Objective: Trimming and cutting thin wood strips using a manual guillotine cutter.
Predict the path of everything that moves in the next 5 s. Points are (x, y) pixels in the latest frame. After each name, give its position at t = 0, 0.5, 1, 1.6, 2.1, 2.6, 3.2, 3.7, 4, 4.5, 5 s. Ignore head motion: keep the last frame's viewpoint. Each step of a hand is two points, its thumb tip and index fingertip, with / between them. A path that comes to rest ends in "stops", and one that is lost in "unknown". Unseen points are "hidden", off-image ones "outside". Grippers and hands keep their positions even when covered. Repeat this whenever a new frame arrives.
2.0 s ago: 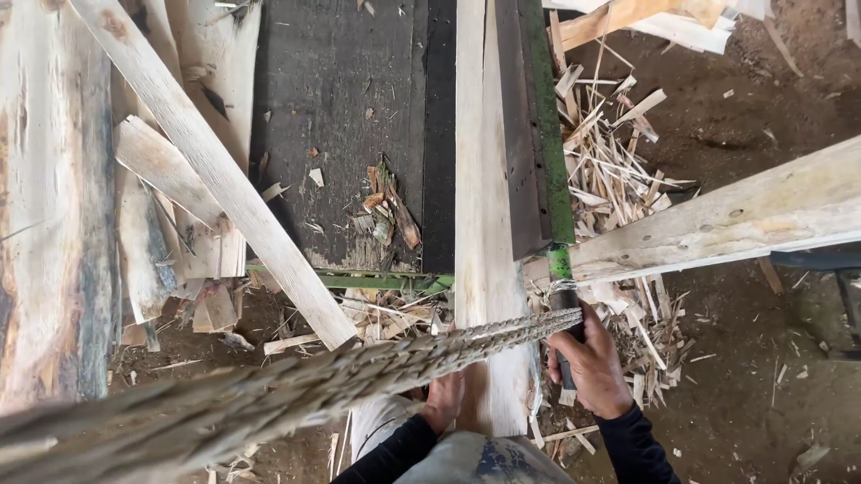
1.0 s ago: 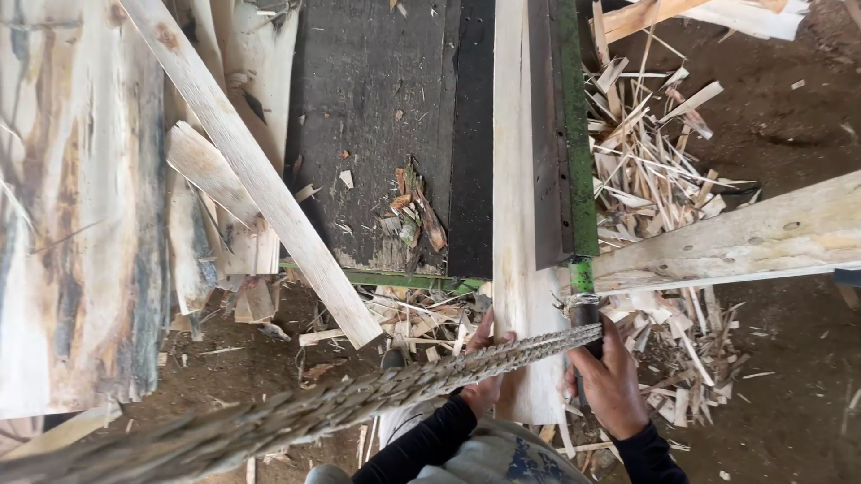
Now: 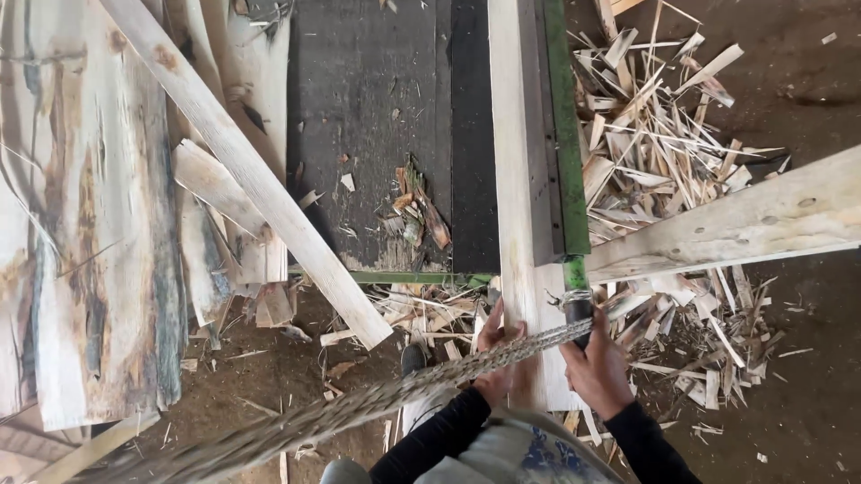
green guillotine blade arm with handle: (565, 159) (577, 156) (573, 164) (575, 170) (568, 170) (559, 177) (556, 173) (574, 135) (579, 134) (590, 171) (579, 110)
long pale wood strip: (515, 195) (522, 168) (518, 144) (519, 148) (517, 147) (510, 161) (504, 152) (493, 116) (381, 142) (252, 161) (203, 109)
left hand: (520, 323)/(503, 298) (521, 282)/(505, 260) (513, 225)/(498, 203) (512, 217)/(498, 192) (513, 209)/(496, 186) (502, 217)/(485, 187) (499, 209)/(482, 181) (474, 247)/(467, 234) (417, 283)/(410, 270) (371, 297)/(349, 282) (446, 223)/(421, 199)
right hand: (565, 342)/(588, 307) (576, 340)/(594, 309) (579, 342)/(593, 305) (579, 352)/(593, 309) (570, 348)/(586, 308) (565, 347)/(581, 315) (544, 340)/(565, 312) (563, 344)/(582, 328) (573, 345)/(591, 329) (576, 334)/(585, 312) (524, 315)/(525, 304)

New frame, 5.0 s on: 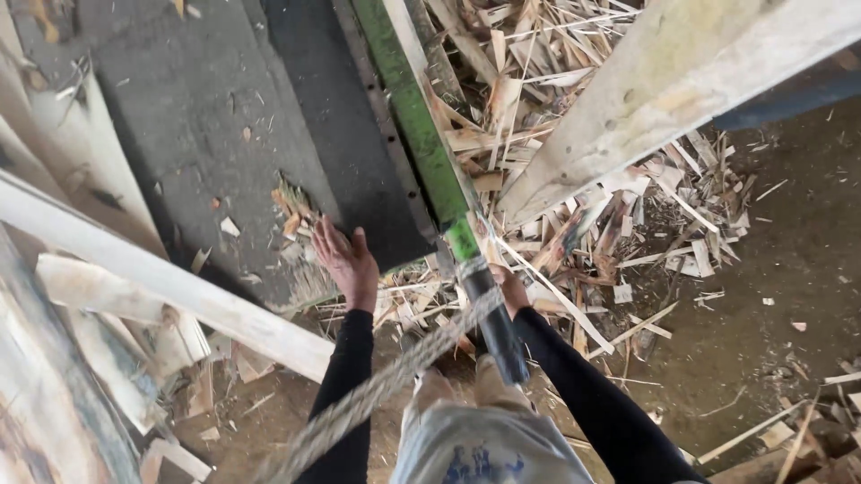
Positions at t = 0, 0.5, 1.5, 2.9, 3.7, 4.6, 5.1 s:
green guillotine blade arm with handle: (414, 114) (414, 114) (414, 114) (363, 80) (308, 141) stops
long wood strip with dark bark stain: (428, 81) (434, 105) (436, 87) (340, 101) (287, 158) (223, 267) (150, 382)
left hand: (359, 229)/(324, 214) (372, 212)/(336, 201) (373, 222)/(341, 207) (378, 197)/(376, 179) (300, 247)/(309, 230) (206, 462)/(191, 442) (129, 438)/(176, 414)
right hand: (491, 277)/(491, 264) (478, 239)/(493, 237) (480, 204)/(480, 179) (476, 264)/(483, 250) (541, 237)/(541, 221) (256, 263)/(246, 263) (169, 439)/(148, 428)

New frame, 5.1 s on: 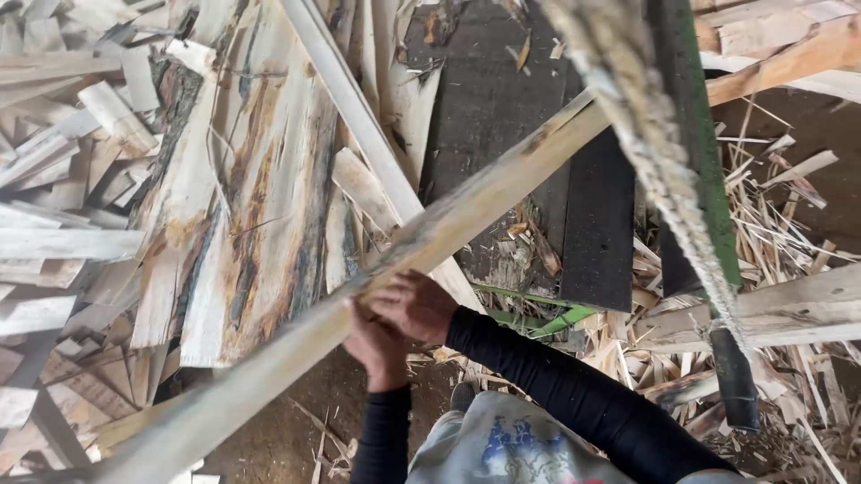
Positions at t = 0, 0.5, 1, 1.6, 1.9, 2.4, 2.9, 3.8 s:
green guillotine blade arm with handle: (700, 175) (700, 175) (700, 175) (700, 175) (700, 175) (697, 156) (718, 160) (716, 180)
long wood strip with dark bark stain: (390, 269) (324, 289) (472, 216) (586, 205) (582, 205) (591, 209) (615, 202) (622, 202)
left hand: (351, 300)/(371, 308) (120, 277)/(139, 262) (395, 111)/(411, 97) (550, 351)/(553, 335) (549, 366)/(538, 328) (556, 363)/(544, 321) (590, 351)/(572, 315) (599, 334)/(598, 314)
right hand: (380, 316)/(375, 298) (502, 297)/(504, 243) (577, 388)/(579, 389) (580, 321)/(583, 320) (643, 334)/(631, 327) (696, 350)/(697, 339) (705, 354)/(711, 329) (688, 357)/(710, 326)

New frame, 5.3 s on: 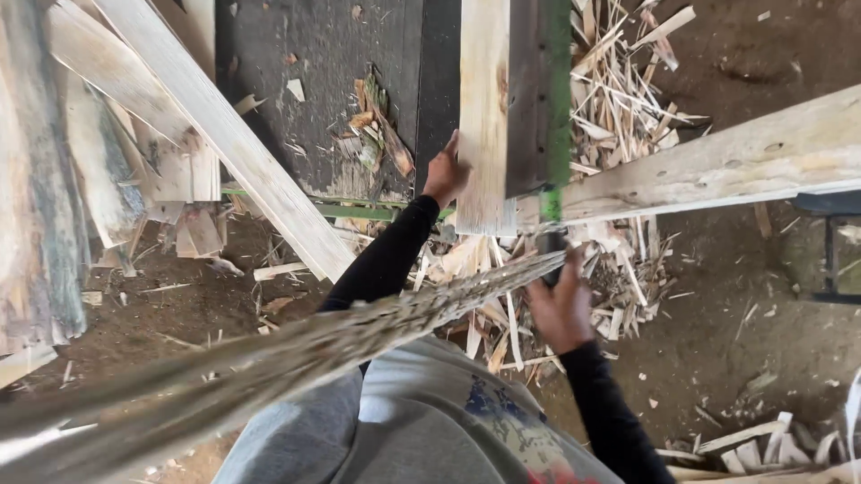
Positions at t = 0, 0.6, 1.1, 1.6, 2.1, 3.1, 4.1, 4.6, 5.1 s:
green guillotine blade arm with handle: (552, 101) (555, 93) (572, 88) (585, 82) (555, 97) (537, 107) (553, 91) (504, 42) (504, 42)
long wood strip with dark bark stain: (484, 101) (455, 71) (475, 80) (493, 67) (488, 78) (463, 84) (398, 80) (383, 87) (223, 91)
left hand: (465, 170)/(454, 132) (441, 165)/(423, 145) (441, 205)/(466, 202) (476, 198)/(465, 158) (477, 187)/(465, 151) (448, 205)/(436, 176) (410, 225)/(416, 226) (420, 220)/(406, 224) (319, 214)/(300, 214)
right hand: (529, 276)/(550, 247) (524, 285)/(548, 255) (535, 289)/(543, 277) (537, 287)/(543, 275) (523, 278)/(554, 249) (511, 294)/(551, 265) (567, 281)/(542, 273) (419, 302)/(416, 277) (365, 297)/(365, 268)

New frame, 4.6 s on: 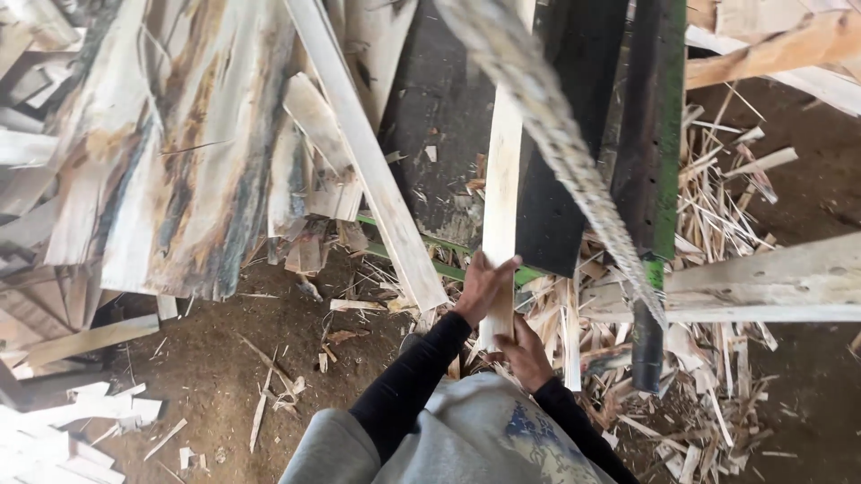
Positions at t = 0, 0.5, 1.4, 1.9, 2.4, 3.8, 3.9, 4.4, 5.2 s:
long pale wood strip: (357, 134) (357, 134) (372, 139) (386, 192) (311, 209) hidden hidden hidden hidden
long wood strip with dark bark stain: (504, 155) (382, 138) (384, 181) (395, 221) (317, 221) hidden hidden hidden hidden
long pale wood strip with brown knot: hidden hidden (361, 115) (372, 174) (304, 204) hidden hidden hidden hidden
short rectangular wood piece: (318, 124) (318, 124) (318, 124) (318, 124) (318, 124) (318, 124) (318, 124) (358, 135) (373, 144)
left hand: (512, 261)/(495, 265) (421, 244)/(403, 243) (376, 208)/(421, 205) (445, 276)/(454, 270) (352, 271)/(351, 257) (303, 264)/(299, 251) (285, 263)/(275, 249) (262, 283)/(252, 268) (264, 285)/(257, 269)
right hand: (493, 336)/(492, 314) (443, 323)/(447, 299) unknown

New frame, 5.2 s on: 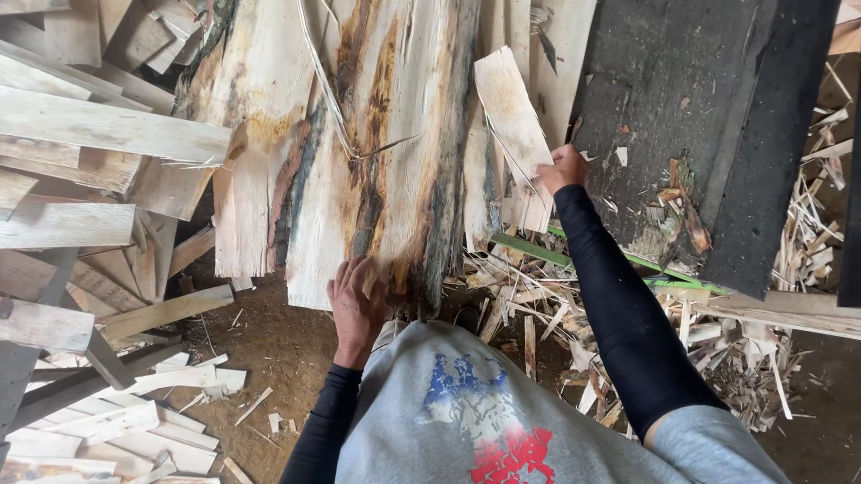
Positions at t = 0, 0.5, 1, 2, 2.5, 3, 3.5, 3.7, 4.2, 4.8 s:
short rectangular wood piece: (514, 121) (536, 108) (447, 188) (437, 226) (444, 239) hidden hidden hidden hidden hidden
wide veneer sheet with brown streaks: (383, 141) (383, 141) (383, 141) (383, 141) (383, 141) (383, 141) (383, 141) (348, 109) (339, 115) (368, 124)
left hand: (381, 280)/(369, 259) (403, 255)/(399, 235) (391, 187)/(401, 181) (364, 216)/(376, 189) (389, 236)/(396, 227) (232, 104)/(183, 98) (269, 247)/(212, 262) (251, 265)/(231, 271) (270, 264)/(271, 269) (369, 274)/(373, 278)
right hand: (533, 172)/(554, 156) (577, 169)/(577, 164) (528, 208)/(522, 193) (536, 193)/(535, 187) (538, 198)/(530, 189) (497, 234)/(488, 224) (447, 257)/(464, 257) (436, 253)/(436, 252) (438, 249)/(447, 227) (488, 242)/(497, 218)

